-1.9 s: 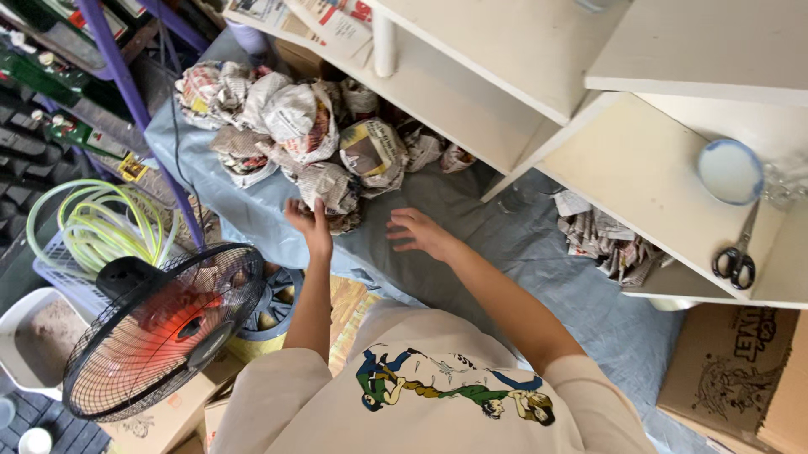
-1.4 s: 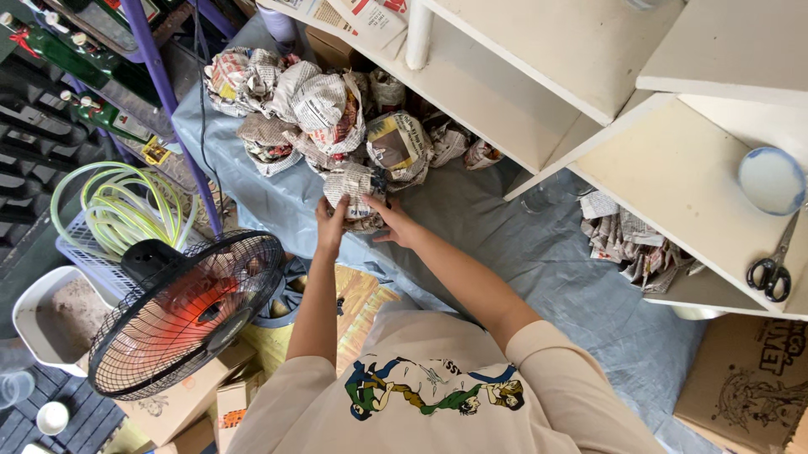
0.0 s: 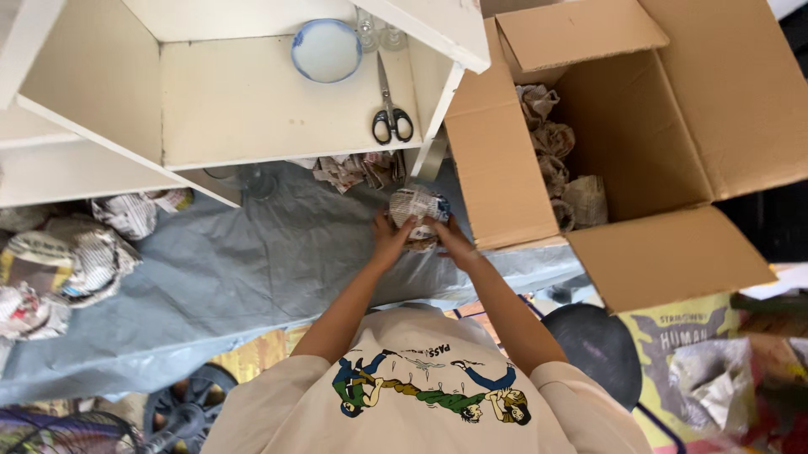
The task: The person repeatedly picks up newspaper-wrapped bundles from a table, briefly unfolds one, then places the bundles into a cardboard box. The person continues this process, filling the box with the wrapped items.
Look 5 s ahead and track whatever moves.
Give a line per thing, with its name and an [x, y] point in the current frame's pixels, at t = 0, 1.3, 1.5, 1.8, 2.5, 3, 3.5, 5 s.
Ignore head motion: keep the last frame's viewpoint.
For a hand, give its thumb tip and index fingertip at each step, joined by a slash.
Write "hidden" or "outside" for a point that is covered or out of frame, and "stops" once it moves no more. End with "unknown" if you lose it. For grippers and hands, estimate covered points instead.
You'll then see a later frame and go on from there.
white newspaper bundle with dark blue patch: [418, 212] [631, 198] [629, 144] [544, 104] [523, 106] [536, 99] stops
newspaper bundle with red and yellow print: hidden [430, 216] [430, 216] [430, 216] [430, 216] [417, 224] [416, 231] [538, 143]
left hand: [419, 213]/[387, 197] [512, 227]/[516, 187] [528, 230]/[531, 197] [523, 227]/[529, 195] [407, 213]/[390, 195] [422, 216]/[385, 194] [405, 212]/[391, 205] [544, 131]/[522, 138]
right hand: [429, 219]/[440, 210] [610, 228]/[639, 199] [621, 168]/[653, 135] [543, 98]/[584, 87] [520, 124]/[528, 99] [525, 215]/[517, 184] [411, 223]/[417, 224] [534, 135]/[526, 142]

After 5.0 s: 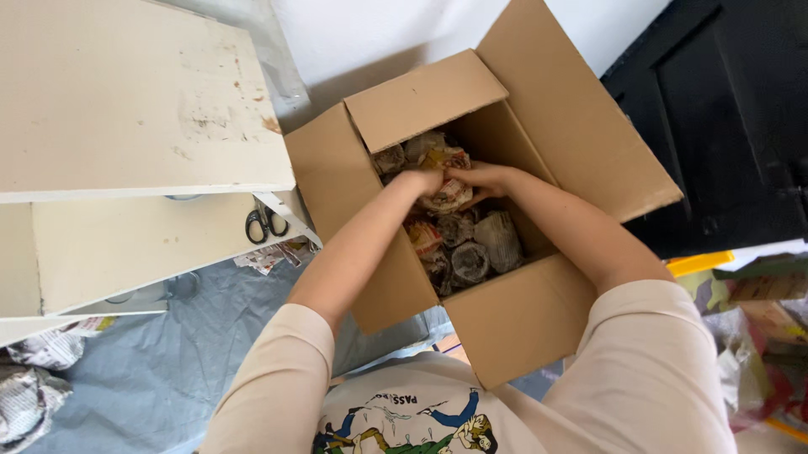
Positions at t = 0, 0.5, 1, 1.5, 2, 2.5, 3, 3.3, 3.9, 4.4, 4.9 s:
newspaper bundle with red and yellow print: [446, 179] [434, 172] [440, 170] [433, 168] stops
narrow cylindrical newspaper bundle: [91, 317] [91, 317] [91, 317] [91, 317] [91, 317] [89, 302] [139, 353] [246, 360] [520, 182] [492, 189] [488, 187]
left hand: [450, 165]/[437, 173] [437, 210]/[426, 212] [375, 232]/[387, 212] [280, 321]/[284, 302] [133, 390]/[133, 373] [149, 383]/[153, 366] [186, 349]/[163, 327] [285, 350]/[225, 304] [458, 240]/[450, 210] [449, 235]/[441, 220] [451, 236]/[443, 218]
right hand: [439, 172]/[440, 176] [423, 170]/[433, 168] [428, 155]/[452, 116] [361, 252]/[348, 209] [128, 389]/[99, 358] [60, 306]/[100, 263] [136, 375]/[159, 332] [227, 373]/[249, 327] [496, 184]/[540, 145] [474, 181]/[484, 149] [480, 168]/[481, 152]

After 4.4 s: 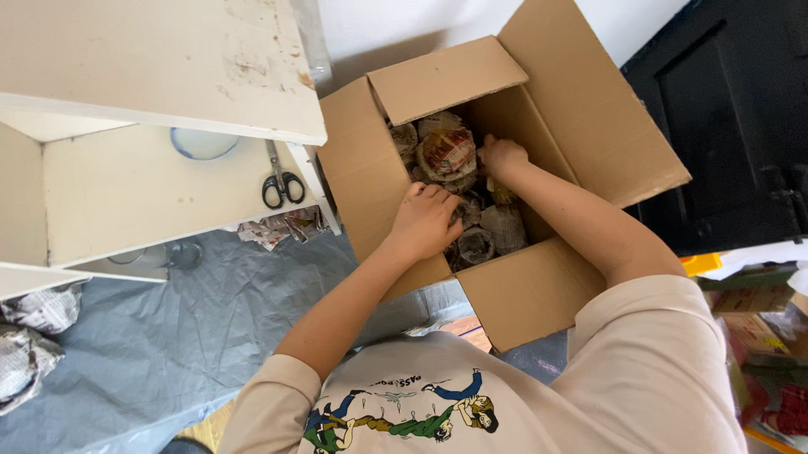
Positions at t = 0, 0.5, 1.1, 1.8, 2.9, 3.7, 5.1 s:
newspaper bundle with red and yellow print: [447, 154] [447, 154] [447, 154] [452, 151] [379, 161] hidden [469, 154]
newspaper bundle with yellow-edged brown picture: outside outside outside outside outside outside [540, 158]
left hand: [459, 220]/[451, 205] [461, 221]/[454, 204] [460, 216]/[455, 189] [452, 196]/[450, 146] [169, 325]/[162, 311] outside [479, 203]/[481, 166]
right hand: [481, 174]/[492, 144] [487, 162]/[489, 147] [488, 176]/[491, 166] [484, 188]/[486, 181] [373, 326]/[340, 292] outside [525, 183]/[561, 134]

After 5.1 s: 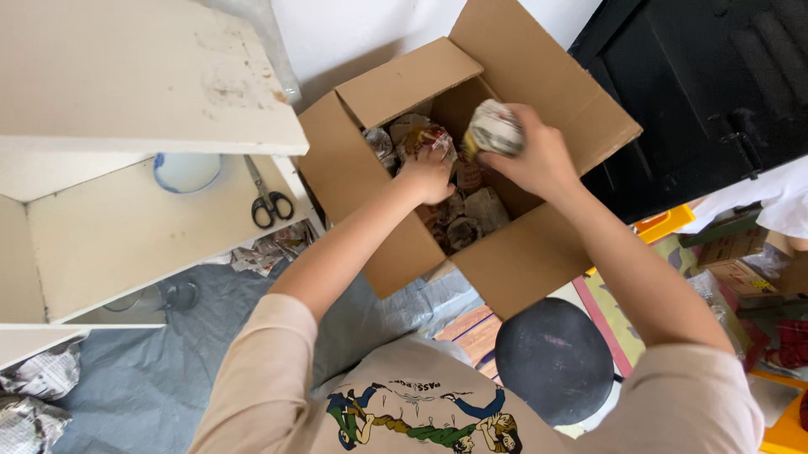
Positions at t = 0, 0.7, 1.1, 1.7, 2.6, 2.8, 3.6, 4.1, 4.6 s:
newspaper bundle with red and yellow print: [433, 145] [417, 154] [427, 151] [418, 148] stops
newspaper bundle with yellow-edged brown picture: [492, 130] [436, 117] stops
newspaper bundle with light blue stripe: hidden hidden hidden outside outside outside [145, 382] [320, 294] [328, 281]
left hand: [451, 190]/[447, 156] [437, 196]/[437, 157] [433, 181]/[445, 143] [241, 300]/[246, 281] outside [23, 445]/[11, 440] [107, 407]/[128, 395] [283, 300]/[291, 292] [298, 293]/[283, 282]
right hand: [486, 159]/[509, 110] [420, 109]/[421, 95] [450, 131]/[444, 129] [323, 317]/[289, 298] [42, 422]/[59, 381] [55, 418]/[63, 376] [199, 367]/[194, 336] [354, 303]/[357, 272] [363, 268]/[366, 244]

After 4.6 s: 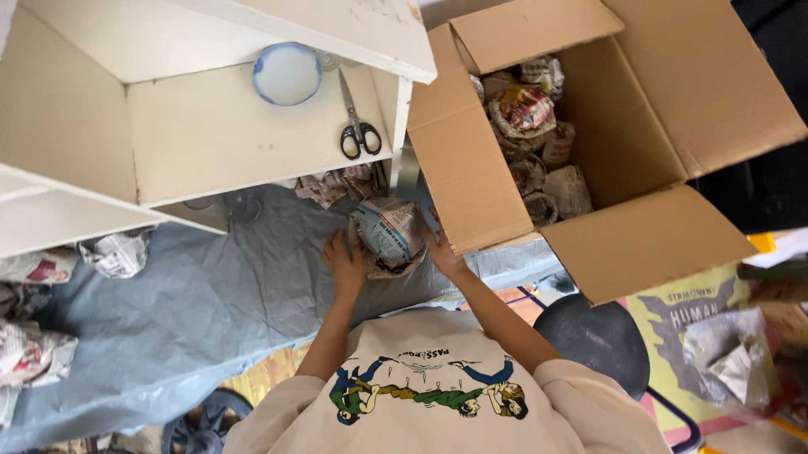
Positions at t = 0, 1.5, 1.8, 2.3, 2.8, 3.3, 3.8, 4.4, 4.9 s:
newspaper bundle with light blue stripe: [386, 231] [376, 221] [409, 242] [555, 148] [539, 197] [539, 197] [549, 202] hidden hidden
large round newspaper bundle with red and navy print: hidden hidden hidden [397, 243] [397, 243] [389, 239] [359, 249] [501, 177] [575, 155]
left hand: [356, 235]/[343, 221] [364, 240]/[366, 228] [406, 294]/[392, 250] [390, 224]/[399, 213] [346, 247]/[341, 235] [365, 251]/[370, 246] [327, 273]/[335, 270] [410, 206]/[414, 181] [525, 156]/[509, 113]
right hand: [423, 226]/[431, 203] [397, 261]/[394, 239] [460, 264]/[469, 226] [592, 149]/[586, 118] [542, 190]/[532, 167] [538, 191]/[539, 171] [532, 156]/[535, 118] [537, 193]/[559, 95] [594, 142]/[595, 124]

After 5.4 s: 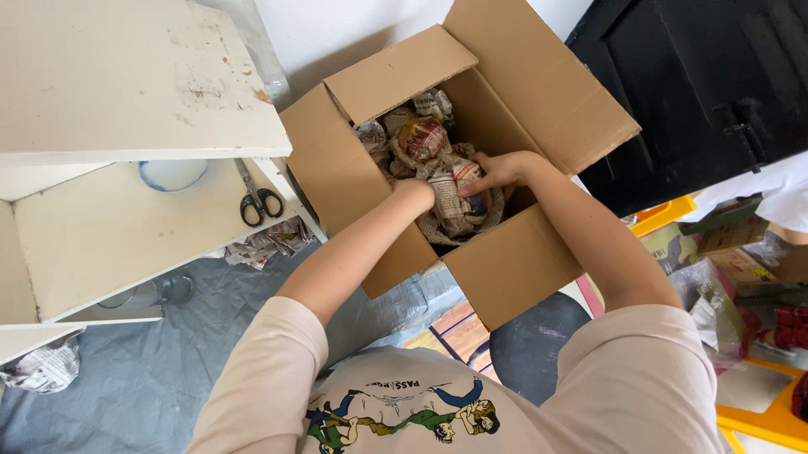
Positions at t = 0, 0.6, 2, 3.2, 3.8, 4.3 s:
small black-and-white newspaper bundle: [42, 366] [42, 366] [1, 386] [342, 279] [491, 137] [471, 122]
left hand: [426, 207]/[423, 182] [405, 214]/[404, 195] [15, 381]/outside [356, 304]/[331, 251] [477, 147]/[490, 103] [445, 127]/[476, 112]
right hand: [463, 194]/[475, 160] [461, 181]/[456, 127] [16, 377]/[55, 340] [360, 277]/[386, 236] [488, 157]/[496, 109] [473, 168]/[471, 133]

